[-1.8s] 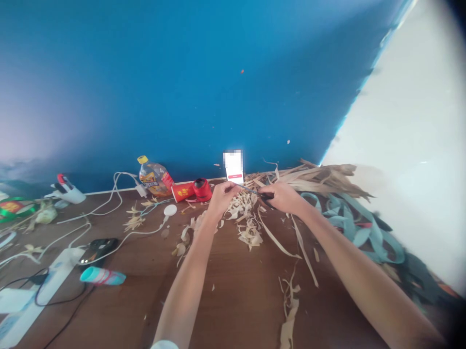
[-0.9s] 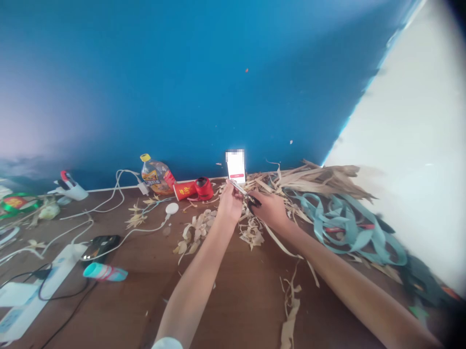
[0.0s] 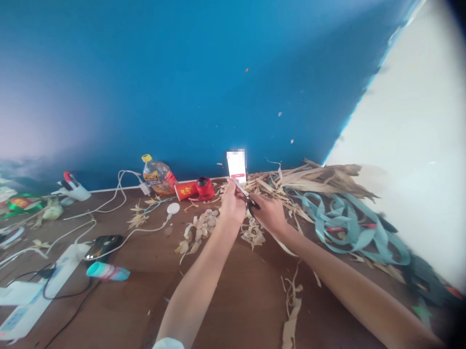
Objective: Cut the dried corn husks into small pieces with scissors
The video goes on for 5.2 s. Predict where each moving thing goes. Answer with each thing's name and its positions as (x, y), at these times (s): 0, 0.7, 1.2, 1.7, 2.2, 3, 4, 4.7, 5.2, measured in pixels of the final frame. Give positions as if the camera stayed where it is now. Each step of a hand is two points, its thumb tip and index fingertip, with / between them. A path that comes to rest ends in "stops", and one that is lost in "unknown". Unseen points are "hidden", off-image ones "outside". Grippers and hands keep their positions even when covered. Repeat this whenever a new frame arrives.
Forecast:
black-handled scissors: (246, 195) (247, 195) (249, 195) (256, 189) (262, 181) (263, 186) (262, 182) (248, 197) (248, 197)
small corn husk piece: (237, 191) (236, 191) (237, 190) (235, 185) (250, 189) (258, 193) (255, 191) (236, 187) (237, 190)
left hand: (230, 176)/(237, 183) (233, 177)/(234, 187) (234, 178)/(235, 189) (240, 181)/(240, 185) (253, 191)/(252, 193) (259, 201)/(260, 204) (255, 190)/(255, 195) (233, 178)/(235, 189) (234, 181)/(237, 191)
right hand: (258, 205)/(249, 200) (254, 204)/(249, 197) (255, 203)/(249, 198) (261, 197)/(259, 200) (260, 190)/(258, 181) (259, 194)/(256, 182) (260, 191)/(258, 179) (252, 209)/(246, 198) (253, 209)/(247, 198)

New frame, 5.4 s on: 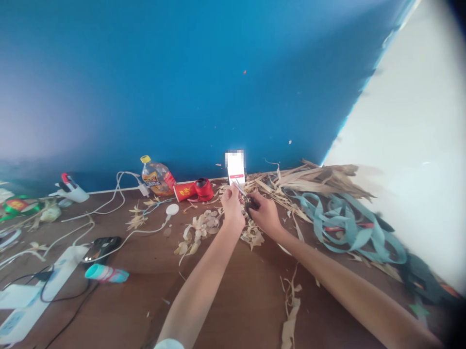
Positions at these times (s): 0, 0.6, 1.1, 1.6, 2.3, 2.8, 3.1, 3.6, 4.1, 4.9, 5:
black-handled scissors: (246, 197) (245, 199) (246, 198) (249, 193) (253, 192) (251, 194) (250, 192) (252, 194) (257, 196) stops
left hand: (235, 182)/(237, 193) (233, 184)/(236, 196) (233, 183)/(235, 194) (238, 182)/(240, 187) (238, 182)/(239, 187) (240, 183)/(239, 188) (239, 183)/(239, 188) (240, 188)/(239, 191) (241, 192)/(240, 194) (241, 193)/(237, 200) (241, 195)/(236, 203)
right hand: (252, 208)/(246, 198) (251, 210)/(245, 201) (252, 208)/(245, 200) (252, 202)/(246, 194) (253, 198)/(248, 194) (251, 202)/(245, 197) (254, 200)/(247, 199) (254, 203)/(249, 203) (262, 202)/(255, 204) (269, 204)/(262, 208) (269, 204)/(262, 208)

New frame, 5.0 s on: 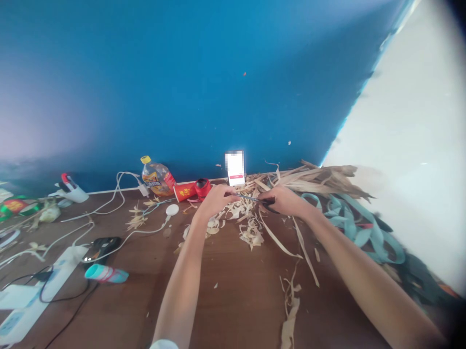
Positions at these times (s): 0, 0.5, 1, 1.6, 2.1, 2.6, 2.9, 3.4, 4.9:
black-handled scissors: (258, 200) (261, 190) (257, 192) (252, 193) (251, 193) (252, 193) (251, 193) (253, 193) (262, 186)
small corn husk piece: (241, 196) (242, 186) (242, 186) (237, 188) (238, 189) (238, 189) (238, 189) (238, 187) hidden
left hand: (241, 196)/(236, 203) (239, 189)/(239, 192) (243, 186)/(243, 189) (237, 180)/(236, 190) stops
right hand: (269, 204)/(262, 208) (262, 196)/(259, 195) (261, 199)/(257, 198) (258, 200)/(252, 197) (256, 201)/(254, 202) (256, 201)/(255, 203) (256, 201)/(256, 203) (259, 199)/(260, 204) (260, 195)/(258, 193)

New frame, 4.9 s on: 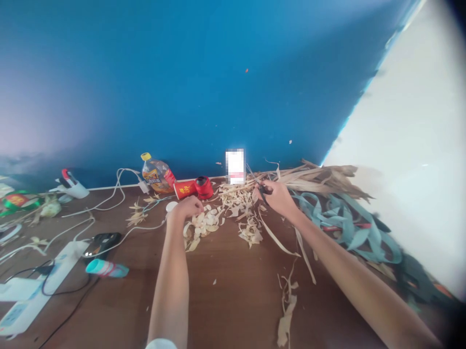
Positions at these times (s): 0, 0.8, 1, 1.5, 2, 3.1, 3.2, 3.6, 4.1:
black-handled scissors: (261, 185) (265, 193) (268, 189) (277, 180) (276, 177) (274, 175) (275, 174) (272, 173) (266, 179)
narrow corn husk strip: (274, 238) (274, 238) (274, 238) (275, 237) (268, 192) (263, 190) (263, 191) (259, 199) (255, 203)
right hand: (259, 193)/(258, 192) (265, 202)/(263, 198) (270, 197)/(267, 191) (280, 188)/(278, 182) (268, 185)/(266, 181) (265, 184)/(266, 173) (267, 182)/(269, 171) (263, 184)/(267, 170) (260, 191)/(262, 176)

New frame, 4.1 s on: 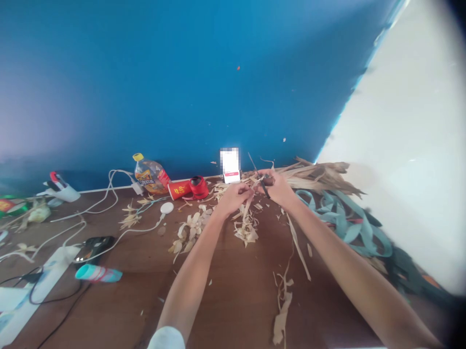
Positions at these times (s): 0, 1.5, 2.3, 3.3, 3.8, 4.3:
black-handled scissors: (261, 177) (289, 175) (292, 165) (276, 175) (278, 167) (275, 174)
bunch of dried corn husks: (320, 177) (321, 178) (299, 158) (246, 154) (251, 153) (272, 152)
broad corn husk leaf: hidden hidden hidden (227, 154) (228, 153) (230, 170)
tangled light blue strap: (345, 222) (345, 222) (348, 221) (339, 216) (340, 216) (331, 219)
left hand: (253, 191)/(251, 198) (239, 186)/(231, 182) (241, 184)/(240, 183) (235, 176)/(235, 176) (241, 178)/(242, 172) (257, 186)/(260, 193)
right hand: (255, 190)/(256, 174) (294, 183)/(294, 174) (299, 170)/(295, 158) (282, 180)/(270, 167) (266, 175)/(271, 167) (261, 178)/(276, 165)

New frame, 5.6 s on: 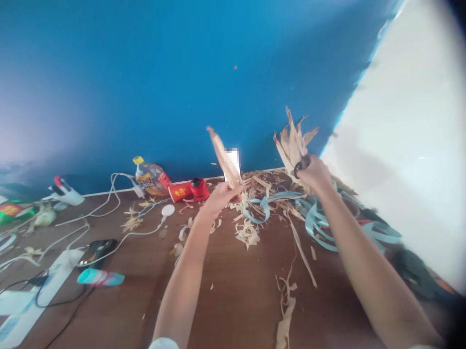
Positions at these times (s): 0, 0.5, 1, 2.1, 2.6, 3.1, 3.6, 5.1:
black-handled scissors: (300, 166) (310, 169) hidden (279, 193) stops
bunch of dried corn husks: (293, 147) (300, 164) hidden (297, 173) stops
broad corn husk leaf: (226, 163) (263, 168) (252, 165) (262, 167) (257, 166) (259, 168) (261, 169) (261, 174)
left hand: (243, 186)/(242, 188) (246, 191)/(248, 189) (248, 192)/(250, 179) (257, 202)/(258, 178) (256, 202)/(255, 176) (258, 203)/(257, 177) (260, 205)/(259, 179) (263, 208)/(260, 181)
right hand: (292, 172)/(302, 161) (309, 175)/(310, 163) unknown

